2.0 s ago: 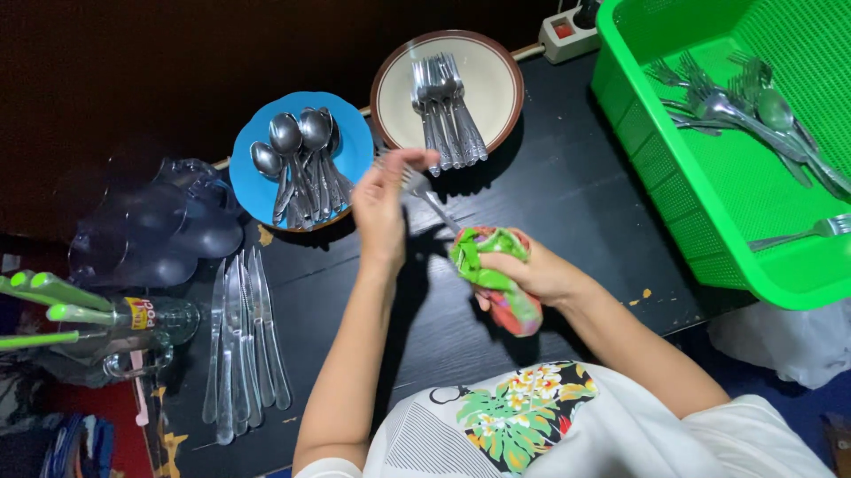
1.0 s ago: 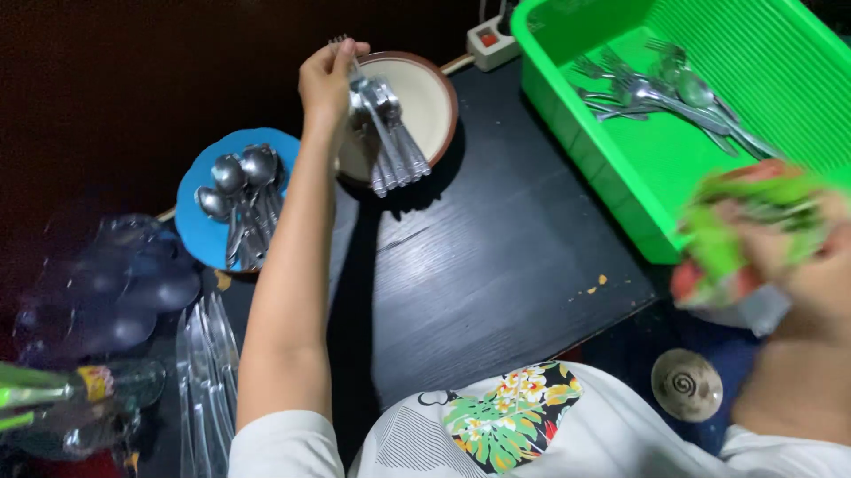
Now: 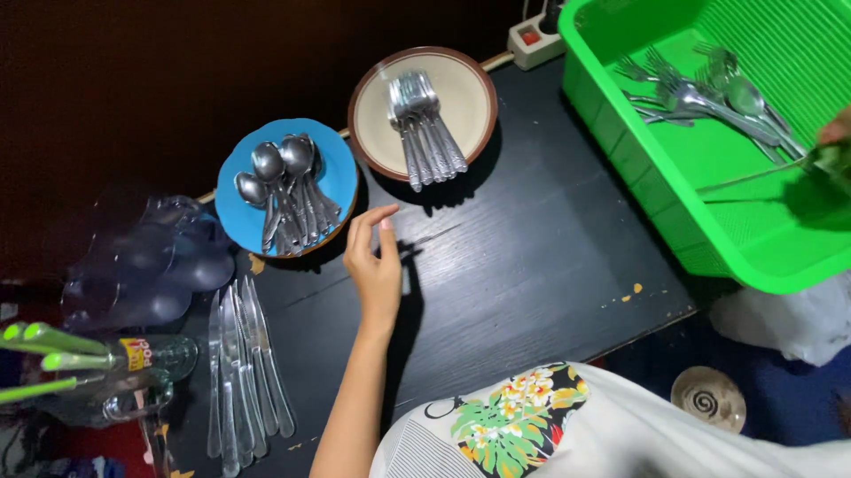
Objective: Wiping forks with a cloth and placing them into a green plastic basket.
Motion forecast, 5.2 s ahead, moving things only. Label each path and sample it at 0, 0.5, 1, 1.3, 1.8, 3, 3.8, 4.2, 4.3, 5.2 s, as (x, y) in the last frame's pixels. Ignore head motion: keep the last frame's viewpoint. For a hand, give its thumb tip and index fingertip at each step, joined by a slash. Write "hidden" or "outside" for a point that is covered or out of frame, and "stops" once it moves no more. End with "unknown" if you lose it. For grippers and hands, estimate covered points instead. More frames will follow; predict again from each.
green and orange patterned cloth: (698, 205) (511, 245) (416, 241) (429, 231) (426, 244) (513, 173) (462, 282) (447, 287) (445, 284) (778, 171)
steel fork: (634, 240) (467, 260) (413, 258) (428, 249) (425, 260) (434, 223) (396, 224) (392, 217) (423, 222) (398, 144)
left hand: (386, 221)/(394, 211) (446, 278)/(426, 254) (433, 273)/(440, 281) (435, 281)/(444, 286) (443, 277)/(449, 278) (428, 265)/(443, 282) (354, 210)/(385, 191) (340, 195)/(369, 180) (370, 186)/(400, 175) (385, 101)/(384, 83)

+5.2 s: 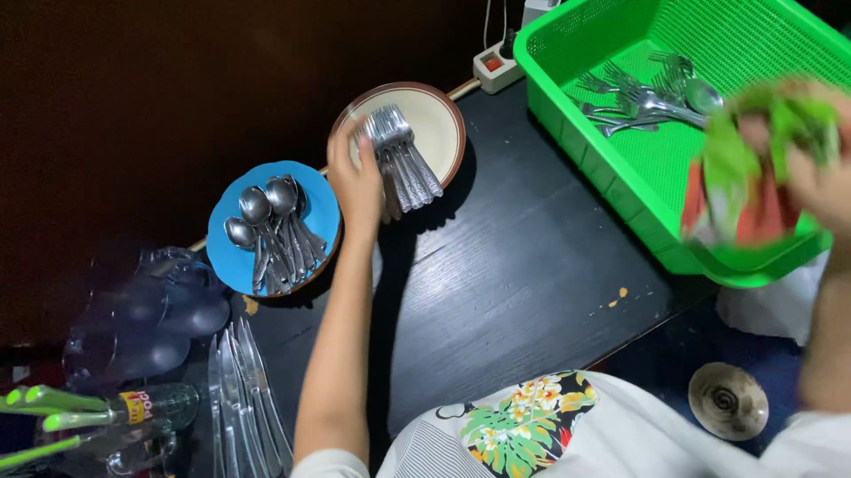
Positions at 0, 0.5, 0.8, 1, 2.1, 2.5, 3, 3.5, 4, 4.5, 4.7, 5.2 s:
green and orange patterned cloth: (751, 170) (719, 114) (705, 82) (667, 104) (404, 252) (400, 256) (405, 239) (410, 224) (409, 310) (542, 284) (686, 212) (713, 99)
steel spoon: (711, 104) (703, 91) (699, 98) (659, 121) (409, 262) (407, 264) (409, 254) (407, 264) (377, 274) (257, 220) (256, 236) hidden
left hand: (362, 137)/(359, 119) (344, 250)/(347, 234) (351, 256)/(355, 238) (406, 271)/(405, 248) (417, 287)/(432, 303) (416, 288)/(424, 299) (413, 282)/(427, 288) (384, 275)/(389, 264) (338, 268)/(357, 252) (204, 183)/(213, 178) (233, 207)/(214, 191) (292, 223)/(289, 202)
right hand: (752, 132)/(751, 107) (685, 100)/(716, 75) (693, 58)/(699, 53) unknown

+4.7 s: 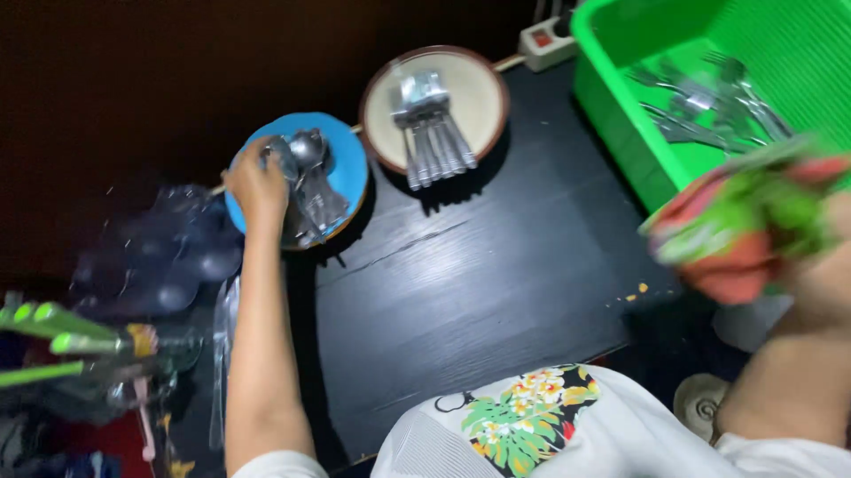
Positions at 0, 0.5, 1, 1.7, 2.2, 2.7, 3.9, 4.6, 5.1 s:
green and orange patterned cloth: (742, 223) (777, 119) (751, 108) (493, 193) (493, 169) (485, 196) (468, 222) (463, 303) (460, 296)
steel fork: hidden hidden (752, 101) (454, 197) (464, 222) (470, 231) (491, 194) (398, 258) (405, 249)
left hand: (277, 152)/(260, 133) (348, 171)/(348, 149) (390, 196)/(399, 183) (455, 230)/(471, 225) (457, 247)/(468, 261) (458, 249)/(468, 263) (449, 249)/(459, 252) (362, 233)/(379, 224) (385, 226)/(405, 224)
right hand: (778, 237)/(755, 220) (772, 106)/(795, 94) (738, 104)/(766, 91) (499, 183)/(491, 165) (476, 193)/(472, 190) (467, 203)/(449, 202) (466, 200)/(454, 218) (424, 269)/(441, 304) (419, 276)/(442, 305)

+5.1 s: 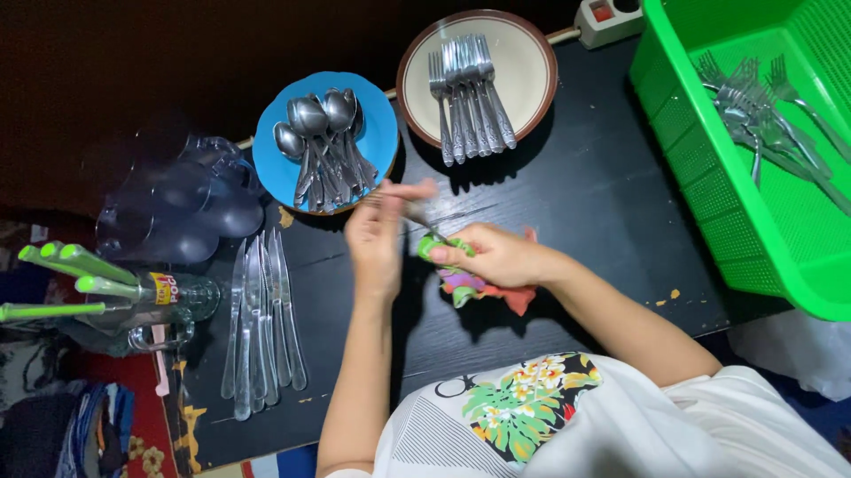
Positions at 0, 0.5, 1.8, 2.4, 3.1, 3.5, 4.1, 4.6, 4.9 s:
green and orange patterned cloth: (476, 276) (650, 277) hidden (485, 179) (503, 178) (478, 205) (521, 157) (473, 225) (474, 255)
steel fork: (423, 223) (441, 76) hidden hidden hidden hidden hidden hidden hidden
steel fork: hidden hidden hidden (474, 193) (491, 199) (485, 172) (505, 196) (469, 191) (445, 213)
left hand: (404, 198)/(426, 197) (442, 3)/outside (488, 202)/(482, 167) (464, 229)/(475, 242) (476, 235)/(478, 255) (469, 226)/(474, 242) (486, 234)/(488, 251) (464, 225)/(475, 211) (417, 190)/(434, 168)
right hand: (435, 253)/(456, 284) (653, 242)/(639, 242) unknown

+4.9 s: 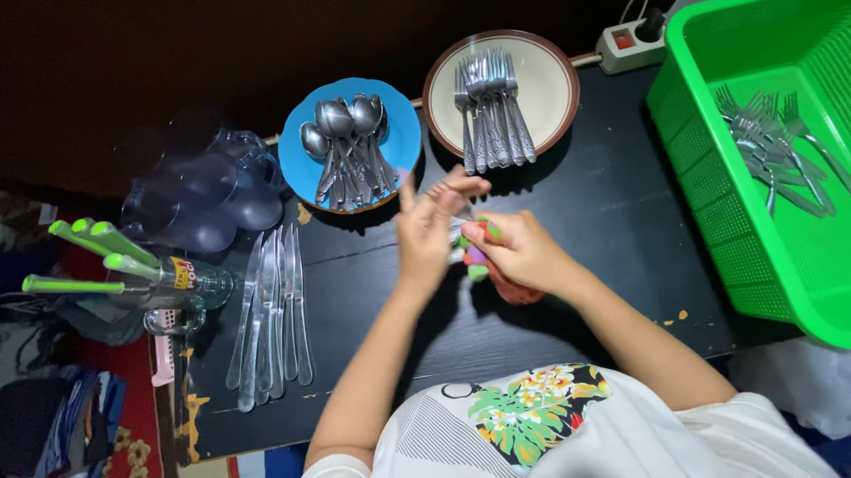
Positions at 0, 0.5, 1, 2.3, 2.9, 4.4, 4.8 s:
green and orange patterned cloth: (492, 263) (523, 288) (652, 305) hidden (485, 228) (544, 169) (498, 227)
steel fork: (468, 219) (458, 208) (505, 99) hidden hidden hidden hidden
steel fork: hidden hidden hidden hidden (479, 223) (478, 189) (487, 216)
left hand: (446, 194)/(461, 174) (444, 173)/(474, 180) (489, 26)/(502, 25) (499, 225)/(490, 187) (471, 236)/(493, 241) (470, 228)/(478, 251) (476, 228)/(473, 196)
right hand: (473, 232)/(477, 245) (484, 238)/(490, 272) (619, 262)/(613, 282) unknown

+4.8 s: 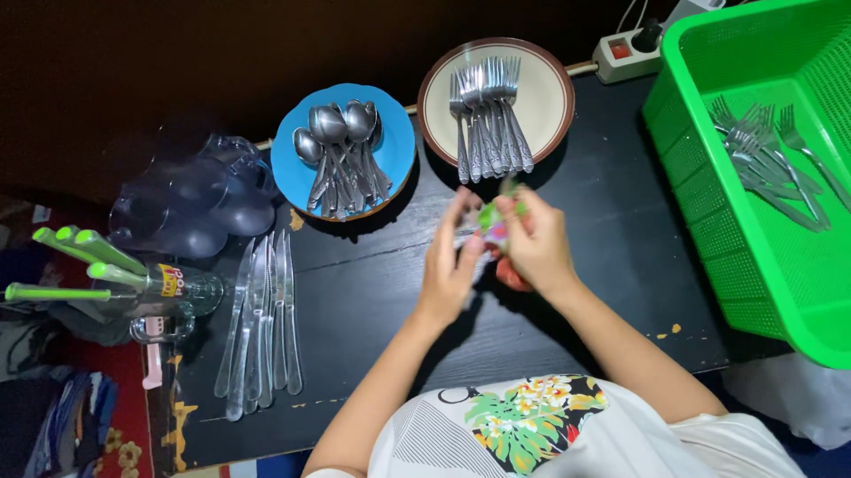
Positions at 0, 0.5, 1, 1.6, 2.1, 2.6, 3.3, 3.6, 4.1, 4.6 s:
green and orange patterned cloth: (503, 236) (504, 309) (509, 287) outside (797, 168) (806, 195) (487, 219) (525, 194) (501, 223) (490, 234)
steel fork: (492, 226) (445, 244) (460, 210) (477, 114) hidden hidden hidden hidden hidden hidden
steel fork: (814, 157) (814, 157) (814, 157) (814, 157) (783, 144) (775, 160) (475, 221) (509, 217) (489, 223) (479, 231)
left hand: (481, 238)/(478, 206) (433, 218)/(460, 219) (453, 181)/(469, 185) (491, 67)/(489, 41) (491, 208)/(504, 197) (500, 256)/(507, 238) (474, 228)/(481, 231) (487, 247)/(491, 251) (485, 247)/(493, 242) (482, 252)/(493, 242)
right hand: (503, 200)/(499, 208) (466, 252)/(472, 293) (475, 242)/(478, 270) outside (786, 143)/(804, 137) (715, 244)/(723, 216) (496, 194)/(487, 176) (521, 173)/(513, 159) (506, 188)/(494, 186) (501, 198)/(491, 200)

